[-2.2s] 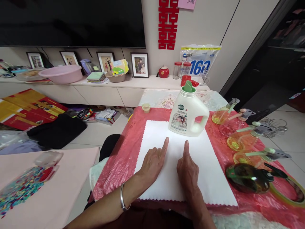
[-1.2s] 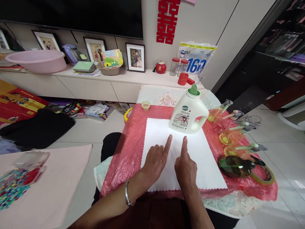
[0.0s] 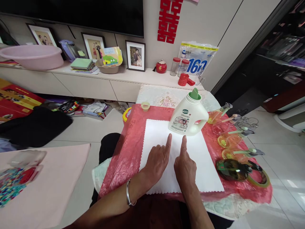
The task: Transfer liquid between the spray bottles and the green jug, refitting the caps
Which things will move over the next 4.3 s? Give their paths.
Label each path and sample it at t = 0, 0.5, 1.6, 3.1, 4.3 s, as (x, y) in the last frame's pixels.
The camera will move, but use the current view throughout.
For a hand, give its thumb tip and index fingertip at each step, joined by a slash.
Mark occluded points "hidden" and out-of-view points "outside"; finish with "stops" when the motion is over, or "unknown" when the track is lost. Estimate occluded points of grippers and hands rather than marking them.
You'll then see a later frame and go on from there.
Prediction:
white detergent jug with green spout: (188, 115) (188, 115) (192, 120) (185, 129) (185, 129)
round dark green bottle: (232, 169) (232, 169) (232, 169) (232, 169) (208, 168)
black pump cap with tube: (252, 167) (252, 167) (252, 167) (252, 167) (229, 161)
left hand: (159, 152)/(170, 137) (158, 151)/(169, 135) (143, 154)/(147, 146) (161, 157)/(163, 147) (163, 158)/(166, 149)
right hand: (183, 158)/(186, 138) (182, 158)/(184, 137) (202, 120)/(204, 117) (224, 173)/(232, 172) (203, 173)/(223, 161)

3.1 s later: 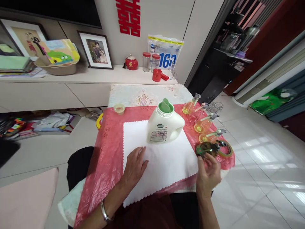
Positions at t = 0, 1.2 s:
round dark green bottle: (205, 150) (188, 156)
black pump cap with tube: (219, 145) (202, 145)
right hand: (200, 157)/(206, 153) (184, 162)/(199, 146)

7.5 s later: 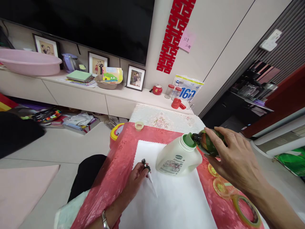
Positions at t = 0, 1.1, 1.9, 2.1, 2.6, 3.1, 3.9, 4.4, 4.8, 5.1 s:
round dark green bottle: (210, 141) (209, 140) (208, 139) (208, 139) (208, 138) (209, 137) (211, 133) (214, 131) (215, 130) (216, 128)
right hand: (209, 147)/(207, 130) (213, 145)/(205, 131) (213, 143)/(203, 132) (213, 143)/(203, 132) (215, 143)/(202, 132) (218, 143)/(201, 131) (218, 140)/(199, 131) (218, 139)/(199, 130) (218, 137)/(198, 127) (218, 134)/(200, 125)

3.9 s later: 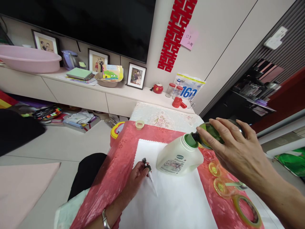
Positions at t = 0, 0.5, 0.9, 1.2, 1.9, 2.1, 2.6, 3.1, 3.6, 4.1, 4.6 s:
round dark green bottle: (214, 134) (217, 132) (219, 130) (220, 128) (225, 126) (223, 127) (223, 127) (197, 173) (177, 207) (169, 206) (165, 207)
black pump cap with tube: (147, 165) (147, 165) (147, 165) (147, 165) (147, 165) (147, 165) (146, 165) (147, 164) (138, 163) (145, 170) (148, 175)
left hand: (148, 167)/(148, 168) (148, 167)/(149, 168) (149, 167)/(149, 168) (149, 167)/(149, 168) (149, 167)/(149, 168) (149, 167)/(148, 168) (149, 167)/(149, 167) (150, 167)/(147, 166) (142, 166)/(139, 165) (150, 177)/(147, 168) (151, 182)/(150, 173)
right hand: (221, 140)/(201, 130) (221, 140)/(201, 130) (221, 137)/(201, 127) (222, 134)/(203, 125) (226, 131)/(205, 122) (225, 132)/(204, 123) (223, 135)/(202, 125) unknown

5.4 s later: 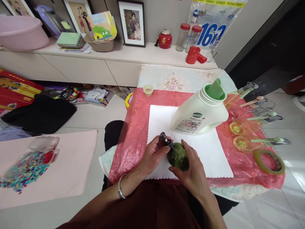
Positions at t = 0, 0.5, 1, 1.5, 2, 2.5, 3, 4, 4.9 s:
round dark green bottle: (178, 156) (176, 157) (175, 158) (175, 159) (175, 159) (176, 158) (174, 154) (163, 94) (164, 90)
black pump cap with tube: (165, 140) (164, 141) (163, 140) (165, 140) (166, 140) (168, 137) (168, 137) (165, 83) (166, 77)
left hand: (170, 147)/(170, 140) (170, 147)/(168, 140) (170, 148)/(167, 138) (171, 149)/(167, 140) (173, 151)/(166, 142) (172, 150)/(169, 139) (171, 147)/(170, 137) (166, 100)/(161, 89) (165, 109)/(161, 96)

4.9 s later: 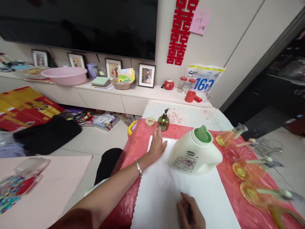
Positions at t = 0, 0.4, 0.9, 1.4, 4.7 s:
clear yellow spray bottle: (255, 194) (255, 194) (258, 193) (254, 200) (175, 202)
grey and pale green spray head with tube: (293, 197) (293, 197) (290, 195) outside (141, 159)
left hand: (163, 141)/(160, 128) (159, 175)/(161, 163) (159, 178)/(163, 168) (159, 178)/(163, 169) (144, 172)/(151, 160)
right hand: (180, 202)/(180, 196) (259, 222)/(273, 224) (246, 187)/(284, 198) (244, 202)/(257, 191) (174, 204)/(174, 192)

